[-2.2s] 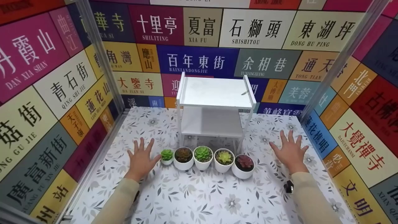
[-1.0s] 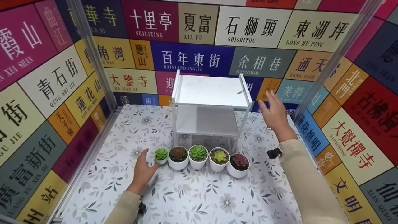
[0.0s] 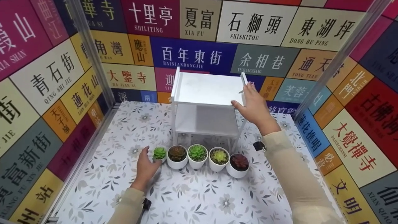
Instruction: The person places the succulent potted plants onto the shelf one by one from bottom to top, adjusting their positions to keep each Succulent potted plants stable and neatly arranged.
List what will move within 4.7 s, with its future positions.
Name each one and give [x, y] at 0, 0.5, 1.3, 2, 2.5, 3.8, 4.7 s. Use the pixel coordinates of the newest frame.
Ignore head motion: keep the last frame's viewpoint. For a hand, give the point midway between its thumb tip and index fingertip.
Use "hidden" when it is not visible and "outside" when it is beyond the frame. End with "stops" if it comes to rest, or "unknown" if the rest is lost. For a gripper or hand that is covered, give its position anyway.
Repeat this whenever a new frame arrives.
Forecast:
small green succulent in white pot: [160, 154] [160, 154] [159, 154] [159, 154] [159, 154] [158, 149] [161, 135]
left hand: [159, 150] [164, 150] [163, 150] [164, 152] [164, 153] [162, 147] [164, 133]

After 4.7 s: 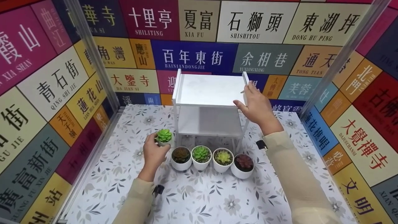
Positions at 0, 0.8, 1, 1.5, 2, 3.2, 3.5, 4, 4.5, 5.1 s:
small green succulent in white pot: [164, 138] [166, 134] [167, 133] [171, 130] [175, 127] [180, 115] [180, 111] [182, 104] [182, 100] [186, 99]
left hand: [167, 135] [171, 132] [172, 131] [174, 128] [179, 126] [185, 114] [185, 110] [186, 103] [187, 98] [189, 98]

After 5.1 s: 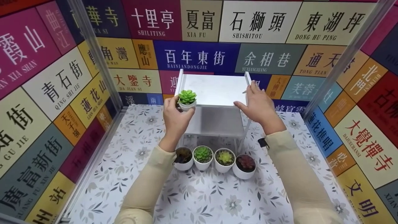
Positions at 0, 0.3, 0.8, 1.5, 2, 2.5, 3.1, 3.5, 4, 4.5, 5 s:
small green succulent in white pot: [187, 100] [188, 99] [188, 98] [189, 96] [189, 96] [189, 95] stops
left hand: [191, 98] [192, 98] [192, 96] [193, 97] [193, 97] [192, 96] [189, 97] [189, 98] [187, 110] [185, 122] [184, 131]

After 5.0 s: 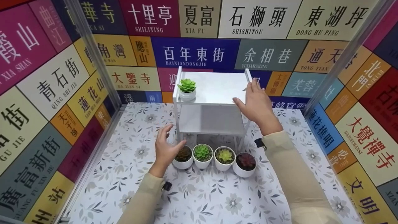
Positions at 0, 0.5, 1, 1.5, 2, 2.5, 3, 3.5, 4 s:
left hand: [184, 130] [183, 139] [184, 143] [185, 145] [186, 148] [186, 150] stops

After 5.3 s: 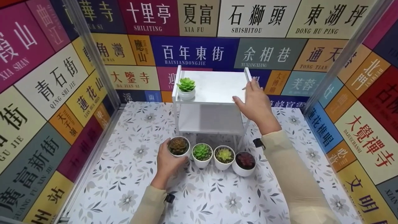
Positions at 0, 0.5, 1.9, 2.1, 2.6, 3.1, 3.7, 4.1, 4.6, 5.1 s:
brown succulent in white pot: [179, 147] [180, 144] [187, 131] [187, 130] [188, 128] [189, 127] [189, 126] [190, 126] [190, 124] [190, 122]
left hand: [182, 145] [184, 141] [191, 129] stops

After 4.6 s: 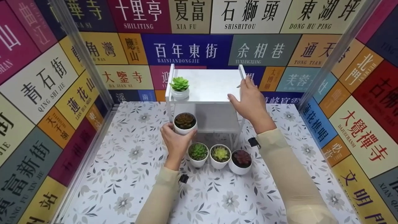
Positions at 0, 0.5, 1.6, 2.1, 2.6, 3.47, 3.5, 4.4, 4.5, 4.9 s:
left hand: [189, 125] [187, 126] [182, 126] [182, 135] [184, 142] [193, 148] [193, 148] [199, 151] stops

